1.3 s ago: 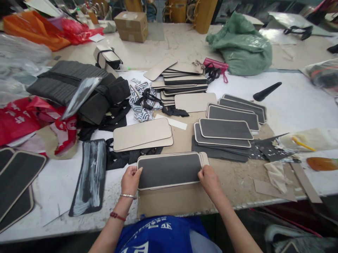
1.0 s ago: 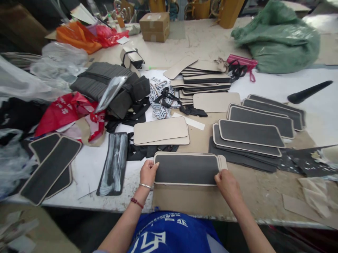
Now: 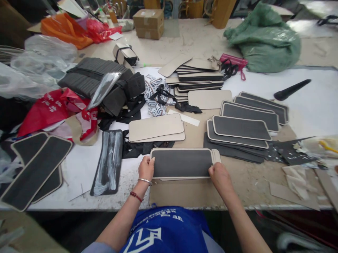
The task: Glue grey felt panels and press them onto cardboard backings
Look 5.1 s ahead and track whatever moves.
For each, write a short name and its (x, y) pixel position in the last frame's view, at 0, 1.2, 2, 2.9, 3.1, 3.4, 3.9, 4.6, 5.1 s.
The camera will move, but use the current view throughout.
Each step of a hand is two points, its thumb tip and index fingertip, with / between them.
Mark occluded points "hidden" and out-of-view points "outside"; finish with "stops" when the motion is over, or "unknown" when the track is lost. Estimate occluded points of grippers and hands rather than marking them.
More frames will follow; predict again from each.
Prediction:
left hand: (154, 158)/(153, 162) (155, 158)/(152, 162) (154, 158)/(153, 162) (155, 161)/(154, 163) (155, 161)/(155, 163) (159, 155)/(159, 157) (154, 160)/(150, 161) stops
right hand: (214, 167)/(214, 169) (183, 163)/(189, 149) (216, 160)/(213, 159) (213, 167)/(215, 165) (214, 167)/(215, 165) (192, 180)/(183, 185) (212, 165)/(210, 169) (209, 166)/(213, 173) (208, 167)/(210, 171)

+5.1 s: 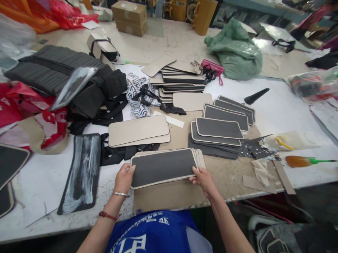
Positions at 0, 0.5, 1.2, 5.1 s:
grey felt panel on cardboard backing: (163, 168) (164, 168) (171, 167) (226, 125)
glue-smeared grey felt panel: (82, 173) (82, 173) (82, 173) (76, 177)
left hand: (137, 166)/(134, 167) (136, 166)/(134, 167) (175, 176)/(175, 162) (88, 177)/(95, 175)

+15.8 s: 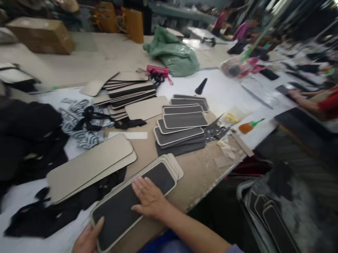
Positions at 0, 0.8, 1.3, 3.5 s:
glue-smeared grey felt panel: (132, 204) (136, 198) (140, 200) (191, 144)
left hand: (108, 211)/(110, 204) (100, 218)/(103, 209) (101, 222)/(103, 209) (173, 147)/(170, 142)
right hand: (128, 215)/(132, 187) (163, 175)/(162, 167) (172, 174)/(170, 172) (215, 128)/(211, 135)

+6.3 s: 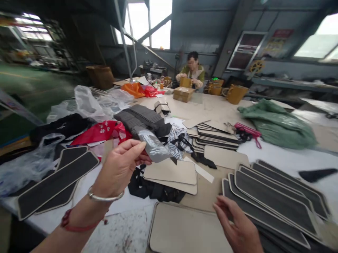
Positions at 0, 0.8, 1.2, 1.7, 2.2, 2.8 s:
glue-smeared grey felt panel: (154, 146) outside outside outside (197, 243) (193, 237)
left hand: (147, 147)/(146, 150) outside outside outside (161, 222)/(157, 228) (157, 220)/(156, 226)
right hand: (217, 213)/(218, 203) outside outside outside (235, 238)/(234, 234) (229, 233)/(228, 227)

